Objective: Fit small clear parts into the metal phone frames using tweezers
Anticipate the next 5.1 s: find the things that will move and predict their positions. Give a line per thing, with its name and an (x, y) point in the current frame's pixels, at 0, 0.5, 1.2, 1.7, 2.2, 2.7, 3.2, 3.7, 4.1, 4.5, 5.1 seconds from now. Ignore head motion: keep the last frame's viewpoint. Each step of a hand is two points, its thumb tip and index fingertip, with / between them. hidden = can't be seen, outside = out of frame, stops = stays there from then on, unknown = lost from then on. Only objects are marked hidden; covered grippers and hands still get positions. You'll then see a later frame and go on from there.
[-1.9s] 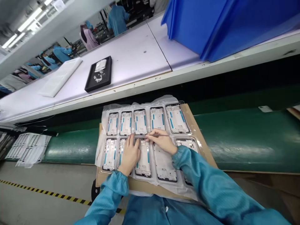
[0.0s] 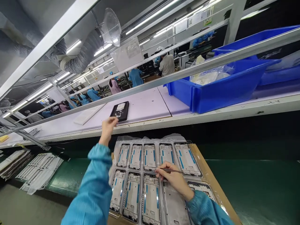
metal tweezers: (168, 171) (182, 205) (191, 218) (189, 224) outside (218, 221) (215, 195) (212, 193) (191, 185) (183, 185) (182, 185)
small clear part: (117, 119) (143, 185) (146, 194) (144, 195) (149, 195) (165, 194) hidden hidden hidden hidden hidden
left hand: (120, 121)/(119, 122) (137, 185)/(133, 181) (141, 194)/(139, 185) (140, 196)/(136, 189) (148, 195)/(140, 173) (156, 191)/(147, 165) (191, 216)/(176, 183) (162, 200)/(159, 177) (167, 191)/(167, 180) (167, 194)/(167, 181) (168, 195)/(170, 182)
right hand: (156, 169)/(160, 174) (161, 200)/(159, 199) (170, 209)/(167, 205) (172, 216)/(165, 218) (173, 218)/(169, 220) (185, 205)/(187, 207) (192, 181)/(196, 186) (191, 183)/(195, 187) (175, 181)/(180, 187) (173, 183)/(177, 190) (174, 183)/(178, 190)

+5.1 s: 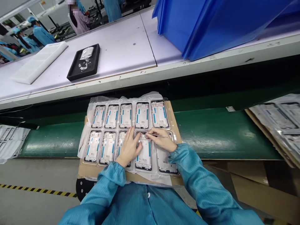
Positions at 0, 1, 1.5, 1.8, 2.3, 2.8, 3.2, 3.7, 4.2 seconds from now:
metal tweezers: (152, 134) (186, 139) (195, 147) (204, 156) (241, 192) (215, 183) (209, 177) (217, 182) (234, 184)
small clear part: hidden hidden hidden hidden (132, 167) (133, 166) (135, 165) (142, 178) (164, 176)
left hand: (139, 142)/(142, 133) (119, 118)/(123, 111) (84, 71)/(81, 71) (84, 65)/(82, 69) (141, 165)/(129, 168) (140, 170)/(126, 177) (142, 168)/(126, 177) (153, 178)/(130, 186) (166, 170)/(152, 179)
right hand: (146, 134)/(148, 138) (169, 135)/(169, 136) unknown

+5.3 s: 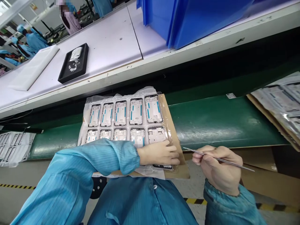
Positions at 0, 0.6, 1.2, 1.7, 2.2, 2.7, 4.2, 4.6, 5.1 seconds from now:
metal tweezers: (219, 159) (189, 129) (176, 125) (169, 124) (174, 126) (184, 123) (179, 133) (180, 135) (182, 137)
metal phone frame: (159, 146) (161, 145) (165, 149) stops
small clear part: (184, 148) (164, 125) hidden hidden hidden hidden hidden hidden hidden
left hand: (171, 158)/(172, 161) (153, 156)/(156, 156) (155, 138)/(152, 126) (154, 137)/(154, 127) (155, 138)/(155, 126) (155, 136)/(154, 125) (86, 140)/(86, 140) stops
right hand: (206, 157)/(208, 158) (175, 128)/(179, 131) (162, 127)/(165, 128) (160, 126)/(163, 129) (162, 127)/(165, 129) (171, 122)/(172, 126) (165, 137)/(171, 138) (163, 139)/(169, 135) (166, 140)/(170, 137)

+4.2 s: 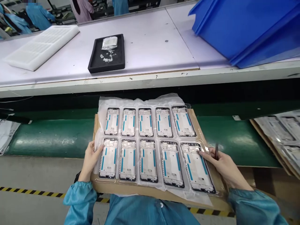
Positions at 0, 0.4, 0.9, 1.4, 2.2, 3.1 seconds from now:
metal tweezers: (217, 152) (217, 154) (217, 156) (223, 159) (226, 170) (238, 178)
right hand: (199, 153)/(202, 154) (198, 155)/(198, 151) (199, 156)/(198, 152) (202, 158)/(205, 156) (204, 167)/(208, 165) (208, 168)/(211, 163)

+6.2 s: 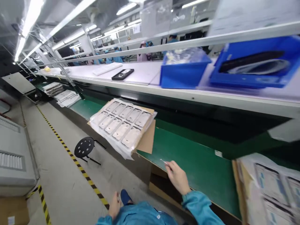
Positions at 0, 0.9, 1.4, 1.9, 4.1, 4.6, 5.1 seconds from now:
metal tweezers: (166, 163) (145, 129) (134, 97) (126, 73) (109, 97) (105, 100) (104, 95)
metal phone frame: (112, 106) (110, 99) (112, 101) stops
left hand: (122, 197)/(122, 192) (112, 105)/(112, 103) unknown
right hand: (164, 164)/(161, 165) (140, 128)/(143, 130) unknown

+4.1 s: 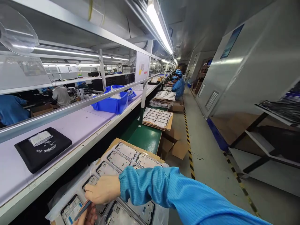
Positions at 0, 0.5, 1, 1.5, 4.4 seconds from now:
metal tweezers: (83, 210) outside (94, 214) outside (133, 211)
right hand: (91, 201)/(96, 203) (93, 221)/(100, 220) outside outside outside

